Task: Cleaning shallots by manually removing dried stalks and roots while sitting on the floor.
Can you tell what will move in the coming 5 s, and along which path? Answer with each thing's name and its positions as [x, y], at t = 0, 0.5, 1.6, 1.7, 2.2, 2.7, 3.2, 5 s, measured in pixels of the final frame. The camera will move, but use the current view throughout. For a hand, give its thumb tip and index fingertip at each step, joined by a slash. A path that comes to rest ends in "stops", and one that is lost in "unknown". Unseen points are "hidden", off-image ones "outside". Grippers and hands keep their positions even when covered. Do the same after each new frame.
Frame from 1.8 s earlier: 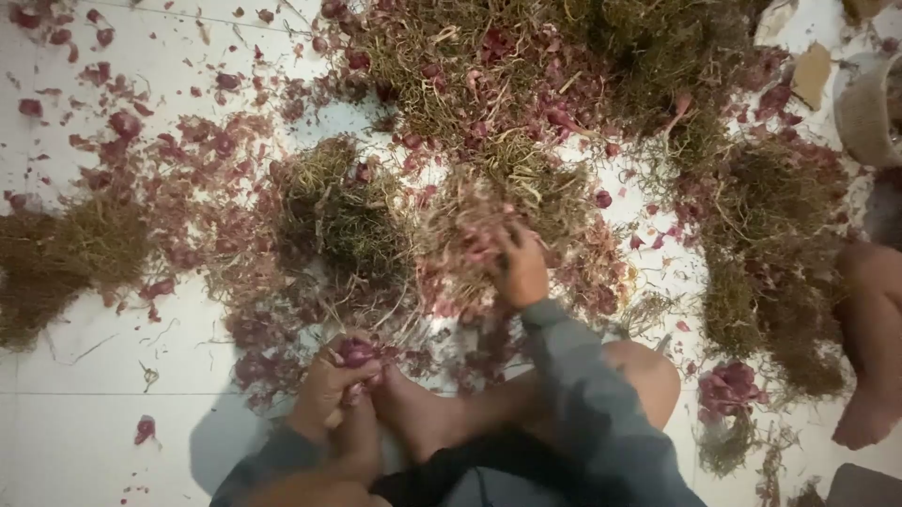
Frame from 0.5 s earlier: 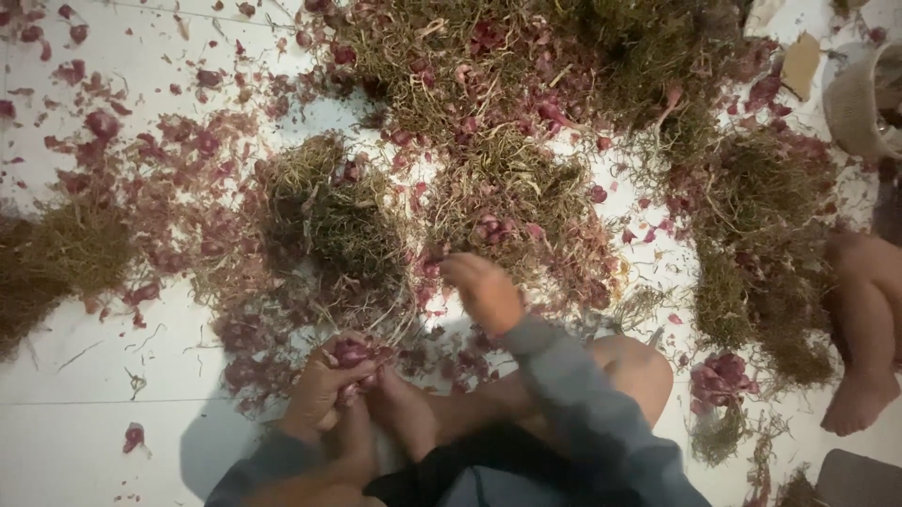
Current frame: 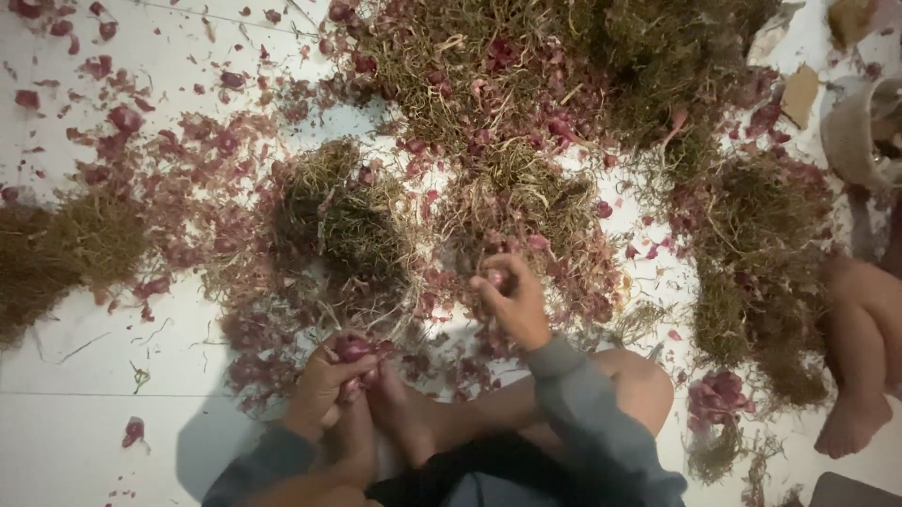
bunch of red shallots with dried stalks: [355, 345] [360, 340] [374, 337] [373, 338] [369, 347] [382, 356] [382, 374] [702, 478]
left hand: [369, 363]/[363, 341] [381, 348]/[366, 334] [397, 350]/[380, 335] [396, 349]/[381, 336] [381, 361]/[371, 342] [392, 386]/[391, 349] [396, 416]/[403, 392] unknown
right hand: [477, 282]/[484, 271] [442, 329]/[430, 316] [400, 360]/[391, 344] [402, 361]/[393, 344] [523, 253]/[517, 237] [442, 384]/[407, 360] [392, 350]/[386, 331] [767, 498]/[762, 506]

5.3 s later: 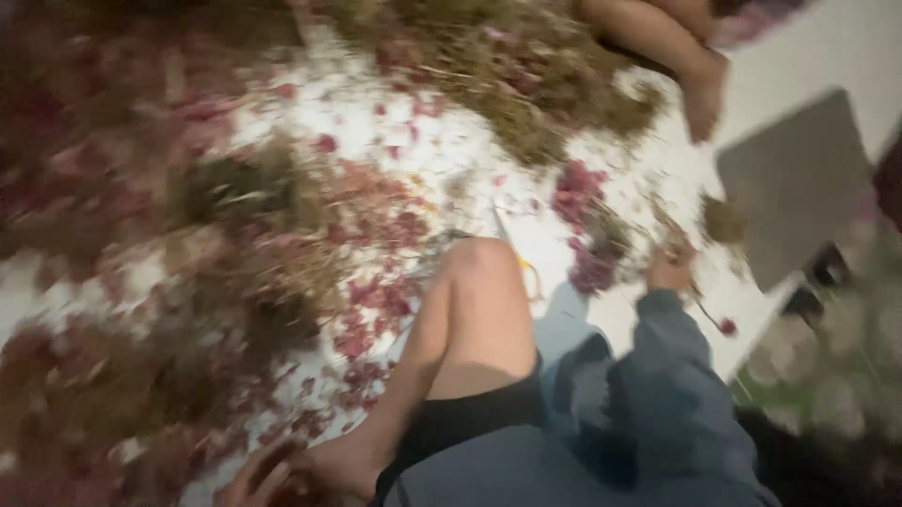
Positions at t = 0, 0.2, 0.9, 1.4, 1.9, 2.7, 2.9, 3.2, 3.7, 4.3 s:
dark tangled clump of stalks and shallots: [106, 408] [106, 408] [106, 408] [106, 408] [106, 408] [106, 408] [106, 408] [93, 362] [183, 270] [144, 332]
loose heap of dried stalks and skins: [261, 218] [261, 218] [232, 220] [197, 249] [183, 241] [144, 227] stops
left hand: [282, 461]/[292, 447] [288, 452]/[293, 431] [282, 444]/[273, 422] [263, 448]/[268, 424] [255, 447]/[262, 423] [264, 443]/[261, 422] [281, 435]/[272, 416] [257, 456]/[265, 434] [257, 452]/[253, 442] [238, 447]/[242, 429]
right hand: [662, 247]/[682, 237] [643, 217]/[672, 204] [241, 283]/[212, 266] [237, 234]/[209, 188] [210, 257]/[200, 251] [123, 277]/[113, 259] [103, 410]/outside [162, 339]/[121, 334] [231, 236]/[202, 207] [147, 272]/[141, 258]

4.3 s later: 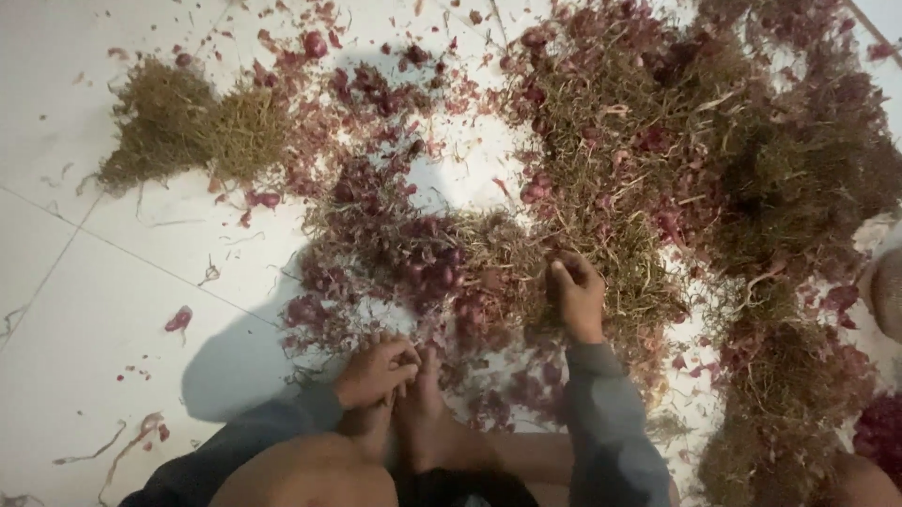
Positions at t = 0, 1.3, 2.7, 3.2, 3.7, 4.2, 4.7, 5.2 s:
bunch of red shallots with dried stalks: hidden [431, 334] [352, 302] [403, 314] [397, 319] [425, 344] [407, 378] [390, 338]
dark tangled clump of stalks and shallots: [472, 265] [472, 265] [472, 265] [472, 265] [472, 265] [472, 265] [498, 258] [455, 262]
left hand: [412, 367]/[416, 358] [443, 343]/[437, 337] [353, 271]/[360, 276] [412, 303]/[410, 293] [404, 308]/[404, 302] [443, 354]/[434, 351] [425, 359]/[429, 370] [404, 323]/[401, 318]
right hand: [544, 265]/[549, 256] [449, 334]/[441, 334] [450, 309]/[465, 303] [463, 314]/[464, 318] [443, 306]/[452, 309] [467, 316]/[458, 317] [563, 243]/[548, 238] [461, 311]/[460, 305]

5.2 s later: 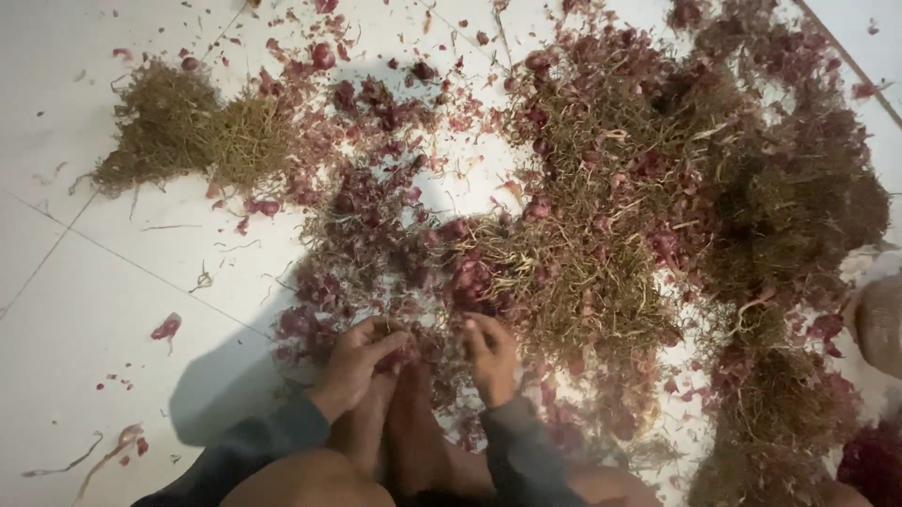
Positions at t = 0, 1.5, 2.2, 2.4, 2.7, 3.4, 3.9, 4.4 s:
bunch of red shallots with dried stalks: [390, 348] [433, 352] [387, 351] [382, 348] [381, 344] [425, 343] [404, 350] [345, 297]
left hand: [405, 333]/[402, 328] [442, 367]/[442, 360] [396, 348]/[399, 348] [398, 351]/[400, 346] [394, 348]/[398, 345] [454, 369]/[445, 353] [434, 370]/[420, 364] [379, 302]/[365, 294]
right hand: [462, 323]/[460, 317] [460, 356]/[457, 358] [585, 306]/[594, 293] [440, 291]/[441, 279] [454, 311]/[448, 312] [474, 335]/[472, 334] [570, 287]/[576, 291] [423, 310]/[426, 303]

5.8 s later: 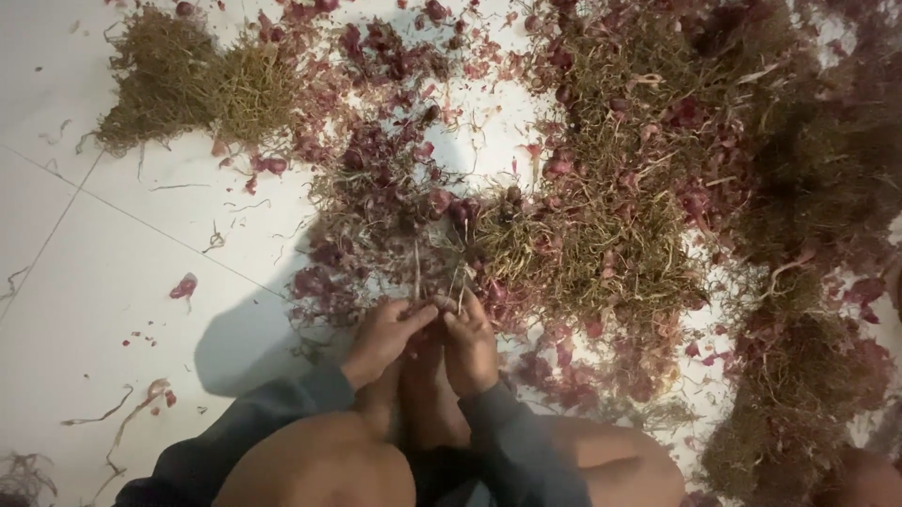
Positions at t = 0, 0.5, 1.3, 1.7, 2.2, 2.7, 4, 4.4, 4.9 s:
bunch of red shallots with dried stalks: [430, 306] [424, 327] [374, 320] [324, 274] [373, 282] [403, 296] [376, 300] [364, 295] [394, 297]
dark tangled clump of stalks and shallots: [505, 242] [505, 242] [480, 242] stops
left hand: [447, 305]/[432, 319] [440, 349]/[428, 347] [389, 342]/[392, 319] [332, 273]/[330, 261] [395, 284]/[380, 290] [430, 310]/[427, 289] [370, 283]/[384, 283] [379, 273]/[387, 279] [408, 280]/[416, 287]
right hand: [447, 315]/[460, 279] [451, 298]/[449, 282] [574, 235]/[575, 221] [407, 263]/[415, 243] [424, 294]/[421, 286] [436, 309]/[436, 306] [793, 252]/[799, 260] [465, 254]/[467, 232] [481, 298]/[474, 293]

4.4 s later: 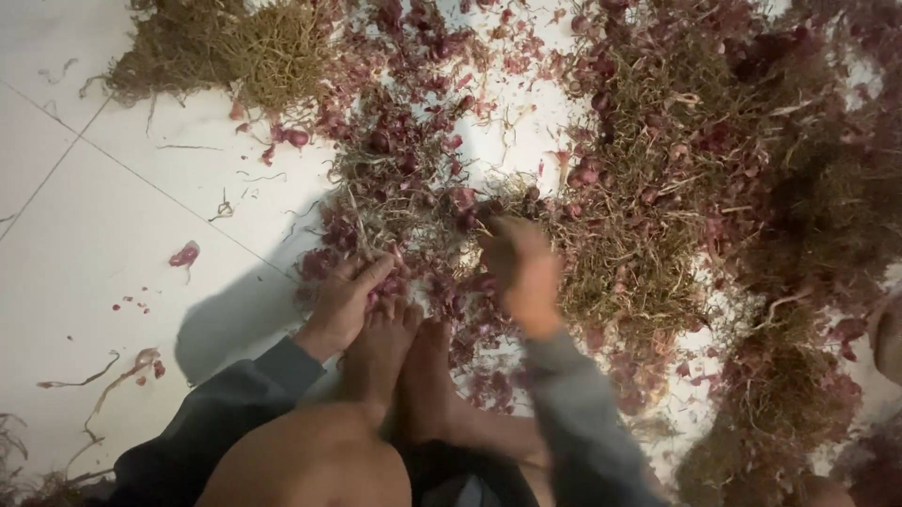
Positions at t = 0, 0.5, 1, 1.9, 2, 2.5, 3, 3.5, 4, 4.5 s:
bunch of red shallots with dried stalks: [378, 275] [409, 279] [433, 295] [410, 300] [409, 302] [414, 310] [412, 315] [457, 375] [477, 392] outside
dark tangled clump of stalks and shallots: [519, 225] [519, 225] [519, 225] [524, 248] [535, 247] [534, 230] [534, 230] [534, 230] [534, 230] hidden
left hand: [396, 253]/[402, 260] [426, 264]/[430, 271] [465, 313]/[454, 293] [433, 324]/[421, 306] [434, 326]/[424, 308] [435, 340]/[425, 324] [433, 346]/[425, 320] [463, 425]/[456, 373] [450, 417]/[457, 387] [392, 366]/[406, 364]
right hand: [483, 243]/[488, 221] [493, 290]/[487, 283] [462, 323]/[462, 315] [526, 275]/[524, 274] [545, 266]/[548, 261] [431, 330]/[462, 264] [592, 320]/[595, 310] [509, 342]/[455, 338] [535, 337]/[533, 359] outside

